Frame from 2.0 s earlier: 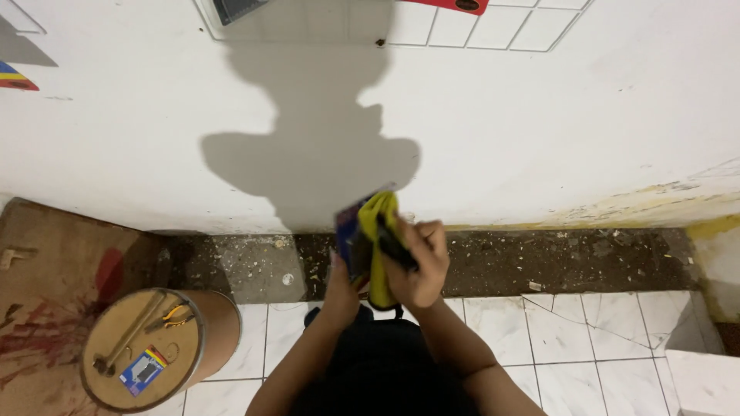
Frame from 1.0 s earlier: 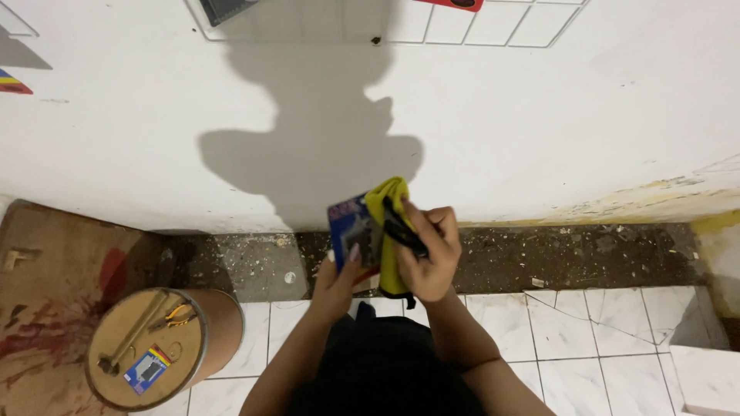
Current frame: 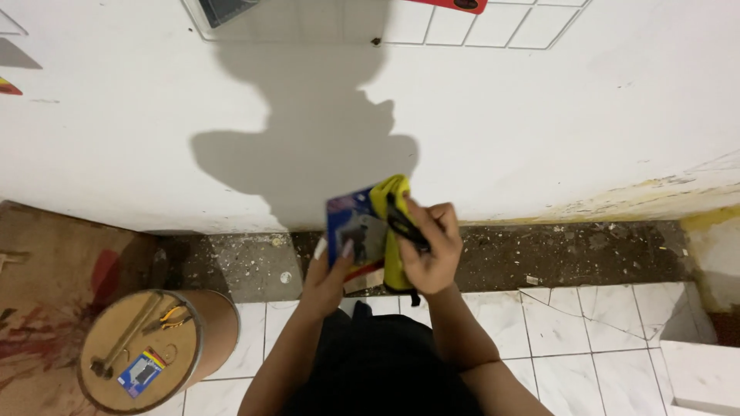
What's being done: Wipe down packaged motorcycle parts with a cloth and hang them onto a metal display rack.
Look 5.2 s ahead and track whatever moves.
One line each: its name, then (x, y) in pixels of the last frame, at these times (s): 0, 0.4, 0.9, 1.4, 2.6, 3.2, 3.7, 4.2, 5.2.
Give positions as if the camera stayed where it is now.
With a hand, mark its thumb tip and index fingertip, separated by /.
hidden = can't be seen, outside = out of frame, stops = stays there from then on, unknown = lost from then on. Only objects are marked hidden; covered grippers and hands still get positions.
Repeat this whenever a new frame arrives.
blue OSK brake pad package: (358, 231) (362, 228) (340, 206) (337, 213) (337, 219) (331, 228) (333, 233) (314, 220) (340, 211)
yellow and black cloth: (397, 228) (402, 232) (367, 253) (354, 278) (359, 280) (379, 256) (379, 254) (348, 293) (357, 278)
left hand: (346, 252)/(348, 228) (353, 245)/(360, 225) (329, 224)/(328, 213) (304, 225)/(343, 210) (293, 228)/(333, 213) (285, 244)/(323, 227) (291, 244)/(330, 226) (270, 249)/(314, 205) (295, 239)/(329, 232)
right hand: (401, 227)/(404, 202) (403, 231)/(405, 205) (378, 258)/(369, 234) (369, 283)/(356, 258) (368, 285)/(358, 264) (385, 257)/(380, 237) (385, 254)/(381, 237) (359, 289)/(350, 267) (368, 279)/(365, 257)

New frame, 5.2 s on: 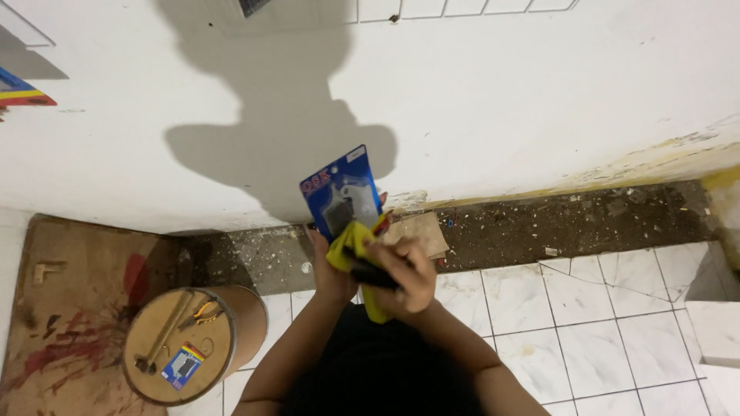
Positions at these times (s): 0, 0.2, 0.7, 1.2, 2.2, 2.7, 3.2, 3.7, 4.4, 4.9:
blue OSK brake pad package: (343, 199) (336, 210) (368, 233) (355, 224) (340, 214) (342, 206) (343, 214) (334, 217) (340, 223) (358, 237)
yellow and black cloth: (362, 263) (387, 237) (390, 238) (414, 238) (399, 225) (369, 243) (350, 275) (357, 262) (375, 237) (386, 218)
left hand: (301, 230)/(334, 221) (340, 240)/(339, 219) (362, 239)/(362, 208) (341, 219)/(345, 210) (368, 253)/(313, 232) (349, 259)/(327, 244) (300, 250)/(333, 241) (301, 247)/(334, 223) (367, 265)/(321, 237) (364, 260)/(346, 252)
right hand: (373, 264)/(369, 242) (390, 246)/(394, 222) (392, 230)/(398, 208) (412, 222)/(409, 217) (396, 228)/(397, 212) (379, 247)/(377, 231) (356, 288)/(355, 260) (369, 269)/(359, 248) (387, 239)/(383, 222) (386, 217)/(393, 200)

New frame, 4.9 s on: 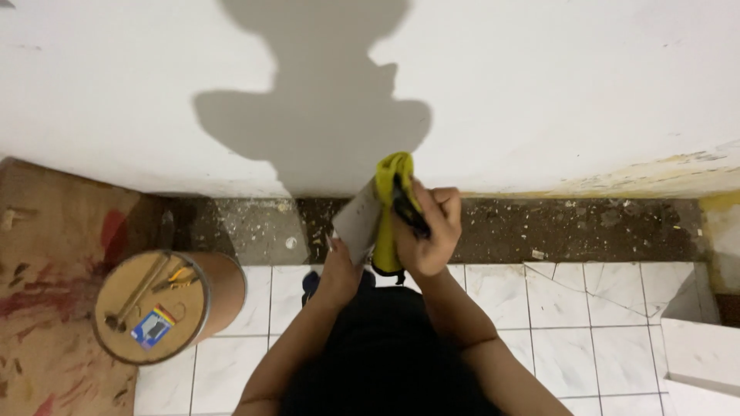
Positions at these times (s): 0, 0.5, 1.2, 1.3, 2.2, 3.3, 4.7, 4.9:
blue OSK brake pad package: (357, 222) (365, 228) (372, 221) (375, 223) (376, 219) (365, 225) (360, 223) (345, 195)
yellow and black cloth: (394, 208) (395, 225) (401, 209) (404, 207) (411, 204) (387, 216) (383, 215) (372, 227)
left hand: (361, 247)/(343, 236) (358, 239)/(375, 203) (356, 240)/(373, 210) (364, 240)/(379, 213) (350, 243)/(369, 214) (334, 230)/(370, 210) (346, 230)/(358, 213) (339, 229)/(356, 202)
right hand: (393, 207)/(404, 191) (394, 228)/(397, 206) (403, 213)/(406, 195) (410, 202)/(416, 177) (413, 201)/(419, 176) (386, 219)/(393, 205) (382, 218)/(388, 202) (377, 238)/(373, 221)

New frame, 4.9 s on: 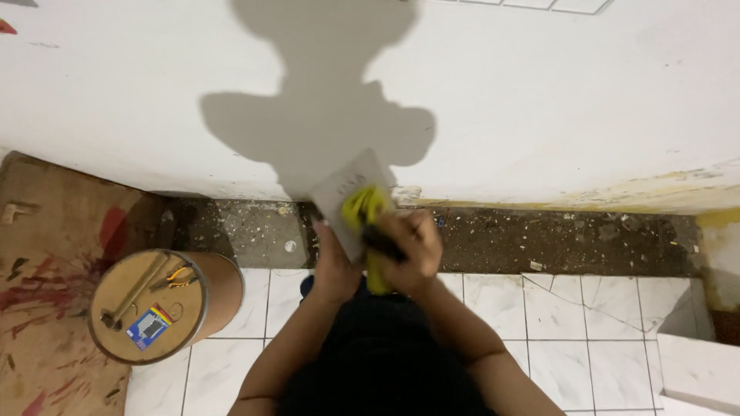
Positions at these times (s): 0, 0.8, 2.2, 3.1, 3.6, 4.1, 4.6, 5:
blue OSK brake pad package: (347, 196) (356, 221) (361, 227) (349, 196) (352, 198) (368, 216) (343, 200) (337, 209)
yellow and black cloth: (372, 229) (391, 216) (382, 214) (380, 221) (394, 223) (401, 232) (361, 261) (348, 269)
left hand: (339, 229)/(357, 204) (365, 259)/(352, 228) (338, 233)/(366, 223) (337, 222)/(348, 207) (356, 219)/(358, 204) (376, 218)/(346, 181) (341, 199)/(339, 166) (308, 191)/(345, 162)
right hand: (377, 240)/(374, 222) (391, 213)/(397, 195) (383, 214)/(392, 199) (385, 226)/(388, 205) (401, 219)/(405, 202) (394, 216)/(398, 195) (354, 260)/(364, 231) (351, 276)/(353, 249)

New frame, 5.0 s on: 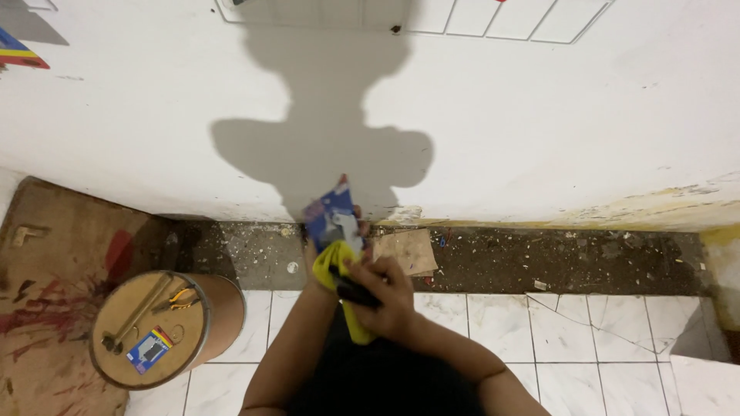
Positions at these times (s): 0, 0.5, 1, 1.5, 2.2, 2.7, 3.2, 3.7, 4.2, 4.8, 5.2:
blue OSK brake pad package: (335, 224) (342, 216) (341, 215) (329, 213) (321, 218) (321, 222) (325, 225) (342, 223) (350, 242) (362, 218) (347, 239)
yellow and black cloth: (346, 283) (348, 269) (352, 270) (358, 241) (358, 272) (374, 260) (379, 255) (359, 264) (384, 230) (357, 270) (379, 234)
left hand: (307, 207)/(343, 179) (315, 193)/(354, 173) (314, 195)/(355, 183) (287, 209)/(347, 189) (261, 232)/(323, 181) (259, 241)/(316, 182) (265, 244)/(322, 185) (290, 235)/(346, 214) (324, 246)/(357, 239) (331, 232)/(351, 223) (339, 253)/(346, 249)
right hand: (349, 291)/(350, 263) (353, 273)/(352, 246) (354, 276)/(355, 251) (358, 246)/(360, 220) (362, 273)/(356, 251) (374, 264)/(374, 244) (377, 256)/(383, 235) (368, 270)/(371, 246) (384, 228)/(391, 209) (367, 269)/(368, 242) (371, 231)/(384, 196)

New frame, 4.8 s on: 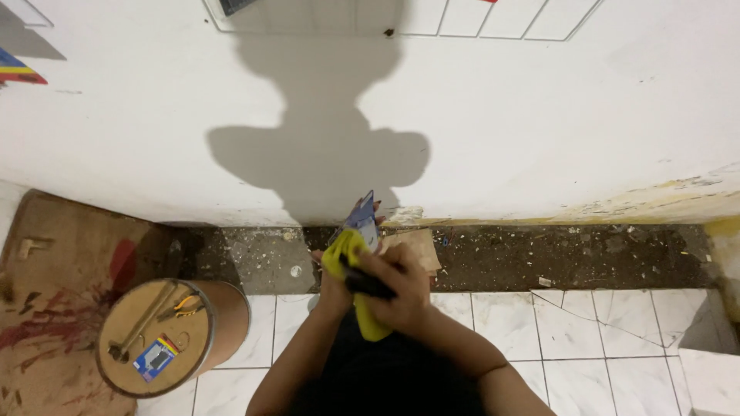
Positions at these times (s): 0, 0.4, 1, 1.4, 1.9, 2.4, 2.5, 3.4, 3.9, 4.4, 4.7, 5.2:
blue OSK brake pad package: (361, 224) (347, 245) (353, 244) (354, 225) (363, 216) (348, 255) (360, 224) (349, 252) (354, 247) (343, 222) (339, 221) (344, 231)
yellow and black cloth: (356, 276) (376, 239) (386, 243) (376, 256) (366, 258) (370, 253) (356, 272) (375, 255) (386, 249) (359, 289) (370, 279) (366, 293)
left hand: (330, 239)/(350, 229) (340, 259)/(347, 256) (345, 261)/(343, 249) (325, 243)/(355, 218) (343, 238)/(351, 222) (358, 254)/(352, 229) (359, 261)/(346, 234) (322, 236)/(330, 229) (324, 237)/(333, 231) (308, 226)/(344, 202) (283, 222)/(344, 194) (308, 215)/(358, 207)
right hand: (366, 275)/(366, 248) (368, 237)/(380, 202) (386, 243)/(389, 219) (381, 264)/(373, 235) (369, 263)/(364, 237) (371, 259)/(369, 231) (361, 279)/(358, 251) (378, 254)/(376, 225) (383, 259)/(384, 236) (368, 299)/(361, 266) (371, 286)/(361, 257) (378, 302)/(358, 283)

